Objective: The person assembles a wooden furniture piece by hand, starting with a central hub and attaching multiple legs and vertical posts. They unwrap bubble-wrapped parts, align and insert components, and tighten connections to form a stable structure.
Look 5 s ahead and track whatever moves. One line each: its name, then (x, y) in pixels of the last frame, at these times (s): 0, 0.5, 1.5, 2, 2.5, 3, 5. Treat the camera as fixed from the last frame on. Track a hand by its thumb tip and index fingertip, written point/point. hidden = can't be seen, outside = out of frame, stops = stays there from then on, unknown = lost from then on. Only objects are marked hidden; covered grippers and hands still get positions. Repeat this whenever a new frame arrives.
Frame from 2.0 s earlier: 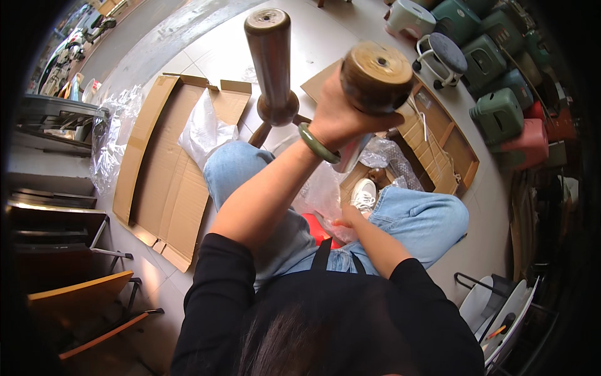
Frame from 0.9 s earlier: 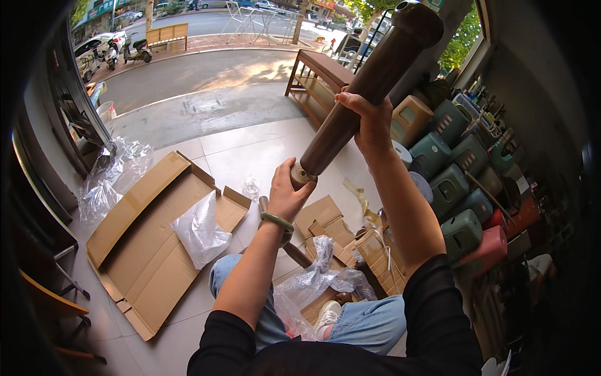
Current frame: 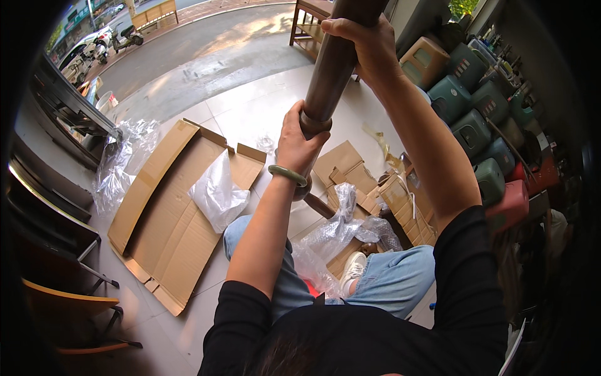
wooden post with ball end: (343, 42) (337, 7) (258, 25) (226, 25) (222, 44) (342, 86) (353, 233)
wooden post with ball end: hidden hidden (393, 245) (393, 245) (385, 244) (386, 249) (382, 260)
long bubble wrap sleeve: hidden hidden (390, 244) (390, 244) (383, 241) (387, 249) (385, 264)
crumpled bubble wrap: (378, 232) (378, 232) (399, 282) (396, 278) stops
left hand: (325, 134)/(303, 102) (345, 91)/(312, 68) (277, 67)/(269, 61) (241, 63)/(238, 56) (236, 64)/(231, 54) (363, 72)/(353, 52) (348, 264)/(343, 261)
right hand: (328, 23)/(325, 8) (307, 47)/(326, 31) (377, 277)/(383, 271) (377, 242)/(389, 234) (386, 238)/(387, 238) (392, 267)/(392, 261) (401, 314)/(411, 317)

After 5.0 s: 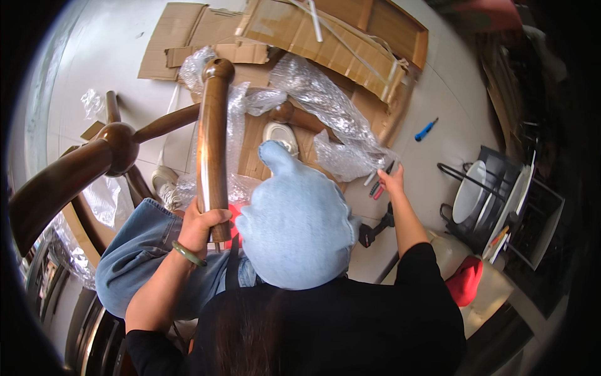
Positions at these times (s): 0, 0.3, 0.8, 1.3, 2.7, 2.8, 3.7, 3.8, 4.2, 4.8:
wooden post with ball end: (213, 150) (222, 159) (223, 170) (217, 174) (203, 139) (199, 121) (211, 90) (213, 93) (213, 89) (218, 93)
wooden post with ball end: (300, 118) (300, 118) (300, 118) (300, 118) (270, 75) (252, 78) (235, 75) stops
wooden post with ball end: (324, 99) (322, 96) (361, 96) (357, 95) (357, 95) (357, 95) (332, 90) (318, 78) (243, 54) (244, 63)
long bubble wrap sleeve: (329, 103) (330, 104) (379, 105) hidden (351, 29) stops
left hand: (227, 213)/(225, 202) (235, 214)/(237, 207) (237, 214)/(241, 214) (231, 214)/(236, 213) (229, 200)/(221, 189) (227, 179)/(217, 169) (242, 134)/(225, 131) (245, 137)/(226, 133) (241, 131)/(223, 122) (227, 120)/(231, 122)
right hand: (377, 168)/(394, 163) (385, 154)/(386, 157) (463, 121)/(455, 120) unknown

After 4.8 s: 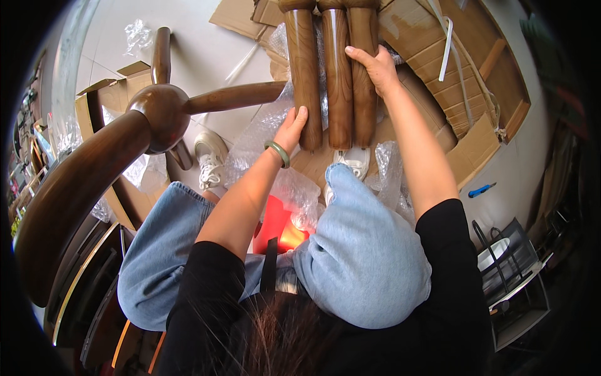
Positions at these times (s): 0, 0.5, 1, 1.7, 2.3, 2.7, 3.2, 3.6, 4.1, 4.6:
wooden post with ball end: (303, 70) (304, 69) (297, 71) (303, 61) (307, 36) (172, 371) stops
wooden post with ball end: (364, 70) (364, 58) (368, 58) (374, 51) (425, 77) hidden hidden hidden hidden hidden
left hand: (306, 109)/(307, 107) (325, 116)/(309, 103) (325, 117)/(309, 105) (334, 108)/(308, 79) (359, 112)/(335, 70) unknown
right hand: (349, 50)/(352, 46) (351, 90)/(362, 80) (371, 86)/(364, 85) (352, 88)/(364, 76) (375, 129)/(399, 109) (369, 201)/(464, 170) unknown

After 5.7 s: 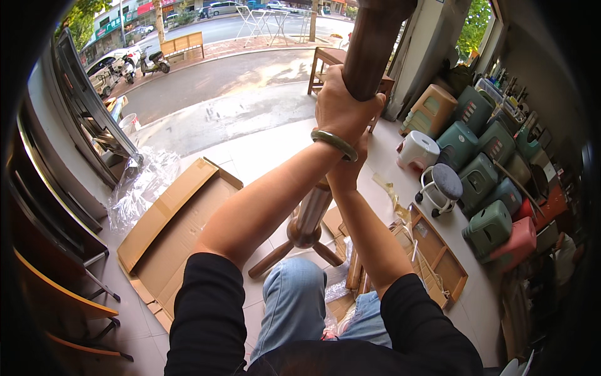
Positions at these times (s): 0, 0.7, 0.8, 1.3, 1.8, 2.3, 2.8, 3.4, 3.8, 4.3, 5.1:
wooden post with ball end: (362, 80) (346, 96) (348, 98) (352, 98) (349, 103) (349, 103) (355, 102) (357, 99) (354, 108) stops
left hand: (380, 98)/(352, 76) (363, 108)/(370, 94) (373, 104)/(367, 86) (375, 111)/(357, 86) (372, 111)/(352, 92) (372, 115)/(356, 92) (375, 118)/(354, 98) (372, 127)/(352, 102) (371, 124)/(355, 101) (368, 126)/(355, 107) (360, 136)/(364, 113)
right hand: (319, 131)/(342, 122) (326, 149)/(321, 129) (317, 140)/(327, 125) (314, 143)/(333, 133) (310, 146)/(330, 137) (315, 145)/(330, 130) (320, 146)/(332, 130) (322, 151)/(335, 133) (316, 151)/(331, 135) (319, 150)/(329, 136) (337, 155)/(353, 119)

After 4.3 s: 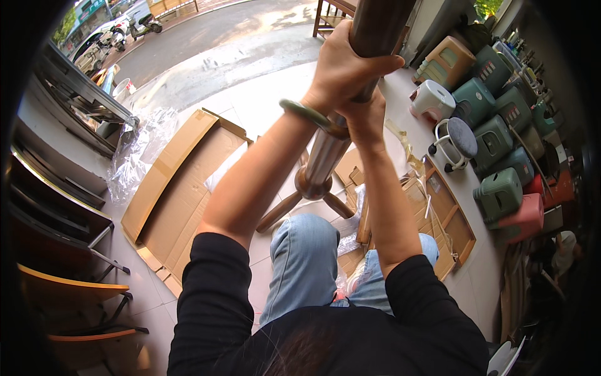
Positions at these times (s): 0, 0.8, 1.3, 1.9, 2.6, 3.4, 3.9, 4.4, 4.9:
wooden post with ball end: (372, 45) (376, 40) (374, 40) (370, 45) (373, 27) (369, 39) (367, 39) (368, 39) (374, 25)
left hand: (396, 66)/(377, 44) (387, 78)/(389, 51) (386, 96)/(367, 68) (378, 103)/(363, 75) (361, 114)/(363, 90) (383, 94)/(356, 70) (382, 88)/(346, 67) (374, 97)/(363, 73) (363, 105)/(368, 83)
right hand: (333, 92)/(344, 76) (357, 98)/(374, 58) outside (356, 5)/outside (362, 38)/(356, 25) (335, 26)/(366, 18) (337, 24)/(356, 19) (346, 30)/(358, 20) (368, 36)/(352, 19)

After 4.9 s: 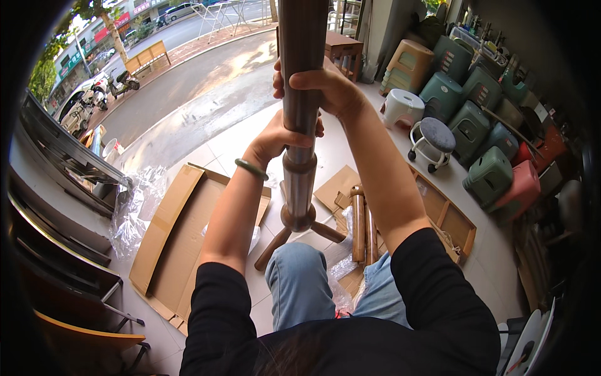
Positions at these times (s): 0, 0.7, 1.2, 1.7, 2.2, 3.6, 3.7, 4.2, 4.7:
wooden post with ball end: (301, 66) (301, 53) (301, 58) (298, 54) (301, 53) (300, 97) (300, 97) (304, 86) (305, 92)
left hand: (311, 139)/(314, 117) (322, 125)/(298, 113) (323, 129)/(298, 115) (313, 141)/(311, 119) (306, 146)/(313, 125) (311, 43)/(323, 43) (308, 36)/(322, 33) (306, 59)/(323, 44) (331, 48)/(303, 21)
right hand: (291, 81)/(280, 68) (271, 80)/(290, 70) (272, 88)/(288, 79) (280, 85)/(280, 75) outside outside outside outside outside

